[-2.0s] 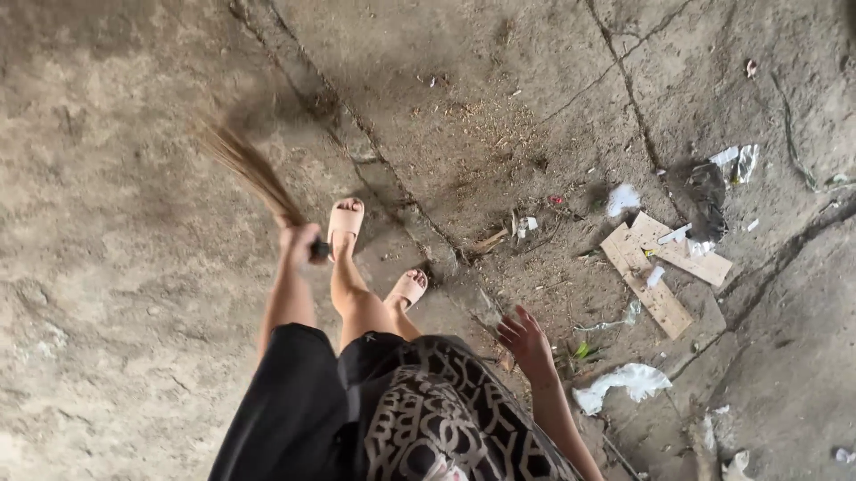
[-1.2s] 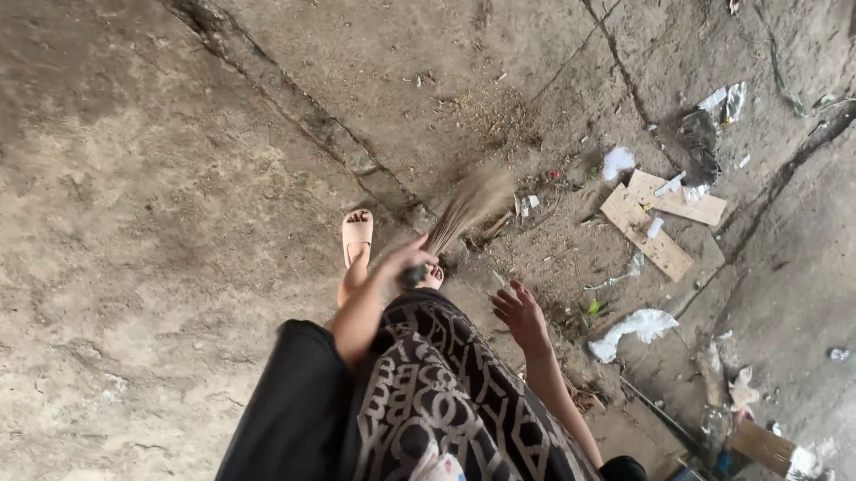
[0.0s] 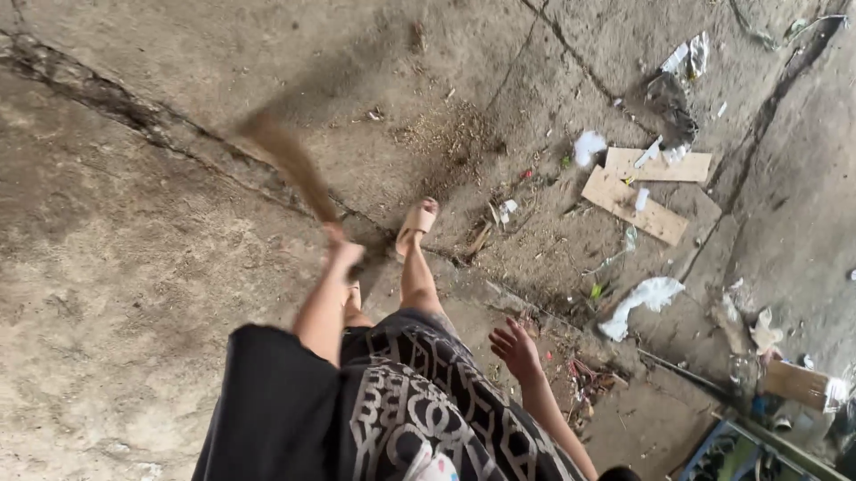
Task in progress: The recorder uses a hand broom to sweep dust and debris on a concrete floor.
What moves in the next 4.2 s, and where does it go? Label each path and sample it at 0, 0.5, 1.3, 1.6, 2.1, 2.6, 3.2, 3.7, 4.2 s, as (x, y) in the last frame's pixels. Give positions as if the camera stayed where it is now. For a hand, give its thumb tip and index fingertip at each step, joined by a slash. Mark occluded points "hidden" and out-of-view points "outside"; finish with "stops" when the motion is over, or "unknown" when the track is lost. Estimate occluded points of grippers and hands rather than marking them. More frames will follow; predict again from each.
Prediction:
stick hand broom with black handle: (308, 187) (333, 101) (254, 27) (448, 64) outside outside outside outside (585, 31)
left hand: (374, 248)/(355, 226) (368, 174)/(333, 144) (315, 96)/(270, 61) (469, 133)/(448, 110) (402, 64)/(382, 31) (542, 17)/outside outside outside outside
right hand: (514, 321)/(507, 316) (559, 234)/(545, 236) (560, 182)/(546, 184) (540, 168)/(526, 171) (517, 98)/(496, 105) (585, 14)/(552, 18) outside outside outside

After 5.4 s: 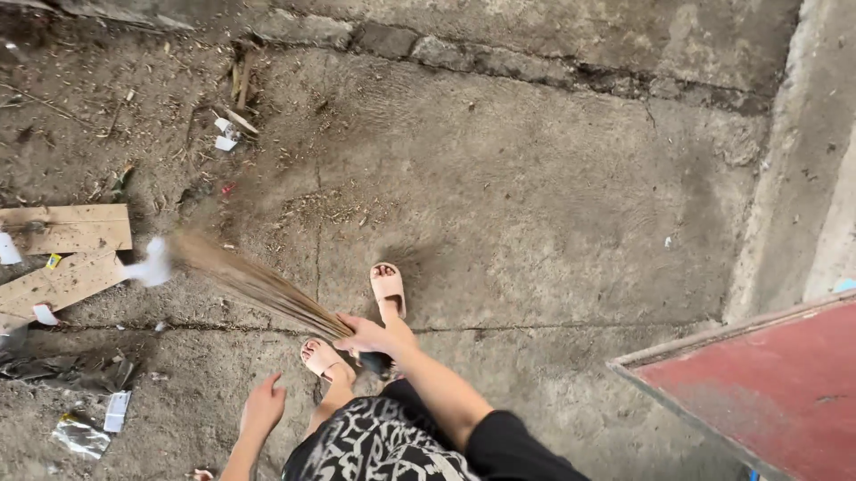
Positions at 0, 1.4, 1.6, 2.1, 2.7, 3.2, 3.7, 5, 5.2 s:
stick hand broom with black handle: (284, 299) (391, 253) (229, 315) (327, 227) (259, 194) (117, 291) (292, 108) (262, 79) (173, 126)
left hand: (286, 381)/(281, 366) (234, 366)/(235, 345) (218, 373)/(206, 340) (185, 404)/(158, 383) (186, 401)/(158, 387) (171, 363)/(146, 338) (215, 267)/(187, 247) (69, 265)/(38, 250) (93, 271)/(64, 254)
right hand: (337, 343)/(344, 309) (373, 291)/(387, 281) (231, 376)/(249, 351) (304, 301)/(310, 296) (286, 278)/(296, 249) (195, 316)/(194, 281) (279, 159)/(286, 156) (244, 140)/(261, 137) (170, 186)/(200, 167)

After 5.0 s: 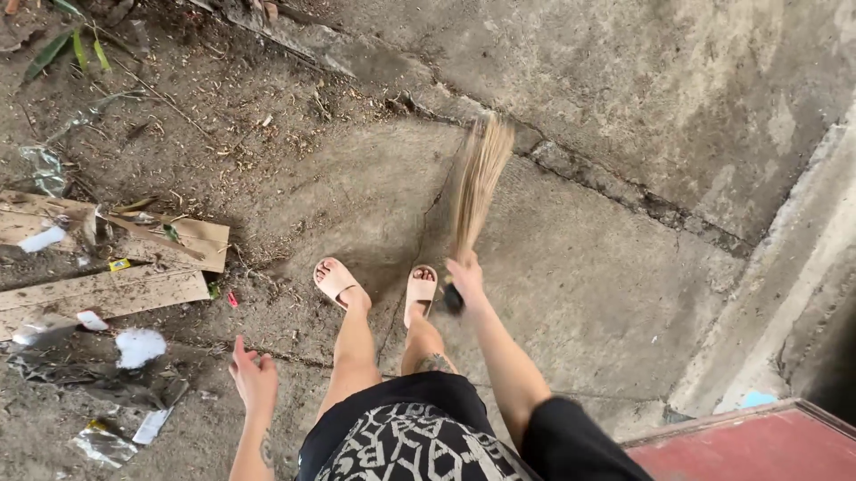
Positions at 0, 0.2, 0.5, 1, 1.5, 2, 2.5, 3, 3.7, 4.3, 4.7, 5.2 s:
stick hand broom with black handle: (472, 207) (369, 220) (253, 279) (248, 231) (468, 4) outside (252, 45) outside outside outside outside outside
left hand: (268, 355)/(236, 333) (284, 359)/(255, 337) (261, 361)/(228, 339) (258, 373)/(216, 359) (327, 239)/(290, 223) (301, 212)/(265, 188) (224, 191)/(207, 163) (224, 178)/(206, 153) (289, 22)/outside outside outside outside
right hand: (444, 260)/(451, 253) (364, 284)/(381, 261) (357, 338)/(345, 294) (309, 284)/(308, 255) (451, 83)/(458, 71) (427, 73)/(430, 34) (330, 119)/(317, 67) outside outside outside outside outside

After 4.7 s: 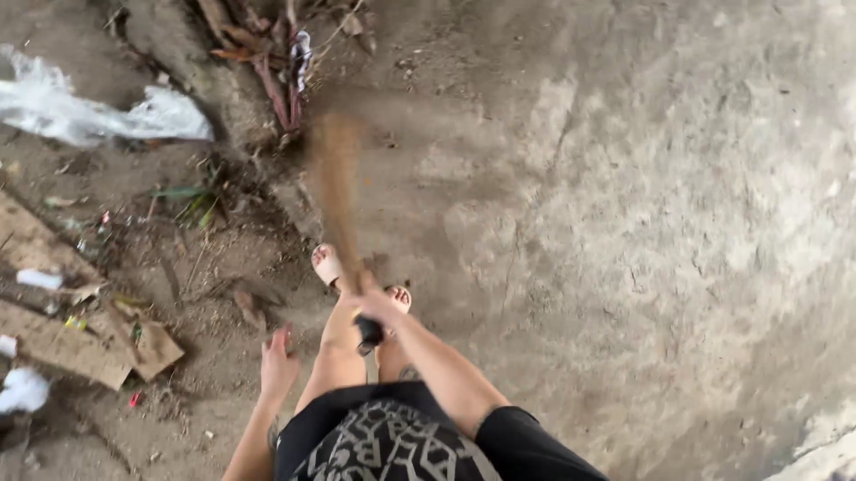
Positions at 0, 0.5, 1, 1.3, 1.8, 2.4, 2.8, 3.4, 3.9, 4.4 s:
stick hand broom with black handle: (342, 230) (482, 145) (318, 172) (509, 73) (347, 124) (301, 90) outside outside outside outside
left hand: (292, 353)/(287, 322) (267, 352)/(254, 326) (346, 303)/(333, 274) (371, 300)/(353, 276) (365, 273)/(348, 246) (352, 190)/(335, 164) (295, 117)/(269, 92) (370, 47)/(339, 21) (386, 106)/(349, 87) (320, 141)/(277, 131)
right hand: (344, 302)/(357, 276) (455, 210)/(468, 192) (383, 226)/(378, 197) (482, 131)/(484, 126) (407, 194)/(401, 160) (390, 111)/(394, 92) (466, 27)/(480, 10) (418, 52)/(418, 48) outside (377, 7)/outside

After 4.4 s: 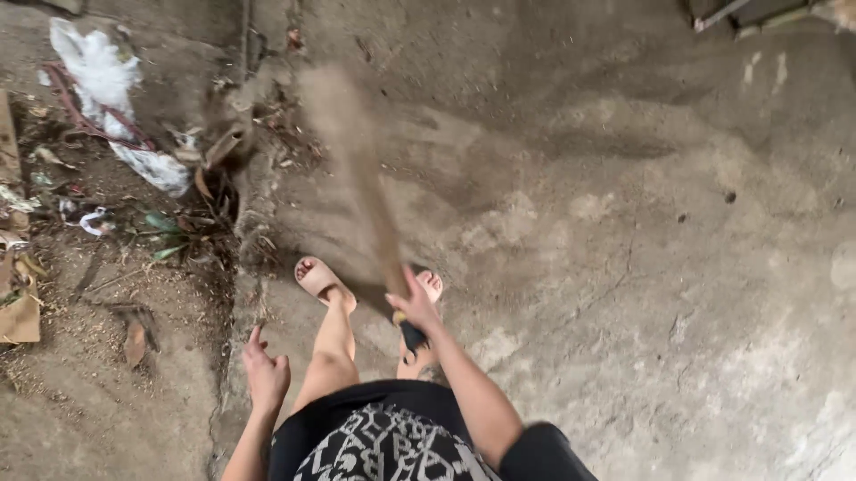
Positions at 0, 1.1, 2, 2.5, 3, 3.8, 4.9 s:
stick hand broom with black handle: (374, 214) (397, 180) (415, 105) outside outside outside outside
left hand: (276, 358)/(253, 326) (305, 269)/(273, 243) (371, 169)/(346, 137) (345, 104)/(323, 70) (302, 20)/outside (358, 59)/(318, 48) (329, 115)/(286, 96)
right hand: (388, 296)/(405, 257) (388, 246)/(411, 225) (435, 168)/(438, 157) (519, 18)/(520, 26) outside outside outside/(470, 11)

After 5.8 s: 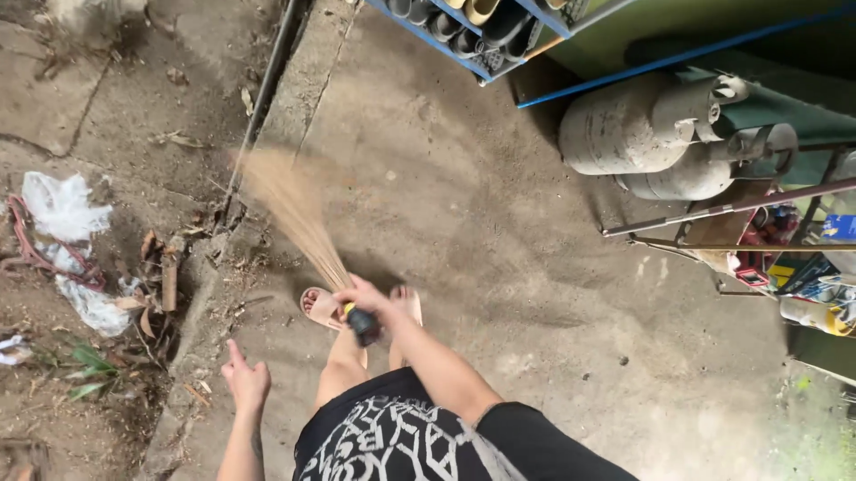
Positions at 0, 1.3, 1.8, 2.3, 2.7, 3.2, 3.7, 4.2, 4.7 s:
stick hand broom with black handle: (310, 240) (506, 338) (176, 427) (300, 338) (476, 401) (291, 447) (402, 471) (300, 435) (168, 476)
left hand: (260, 359)/(225, 331) outside outside outside/(221, 446) (270, 473)/(266, 434) outside/(310, 477) outside outside outside
right hand: (340, 295)/(343, 275) (496, 375)/(498, 370) outside/(255, 447) (316, 411)/(329, 370) (447, 476)/(466, 464) outside/(348, 472) outside outside/(300, 469) outside

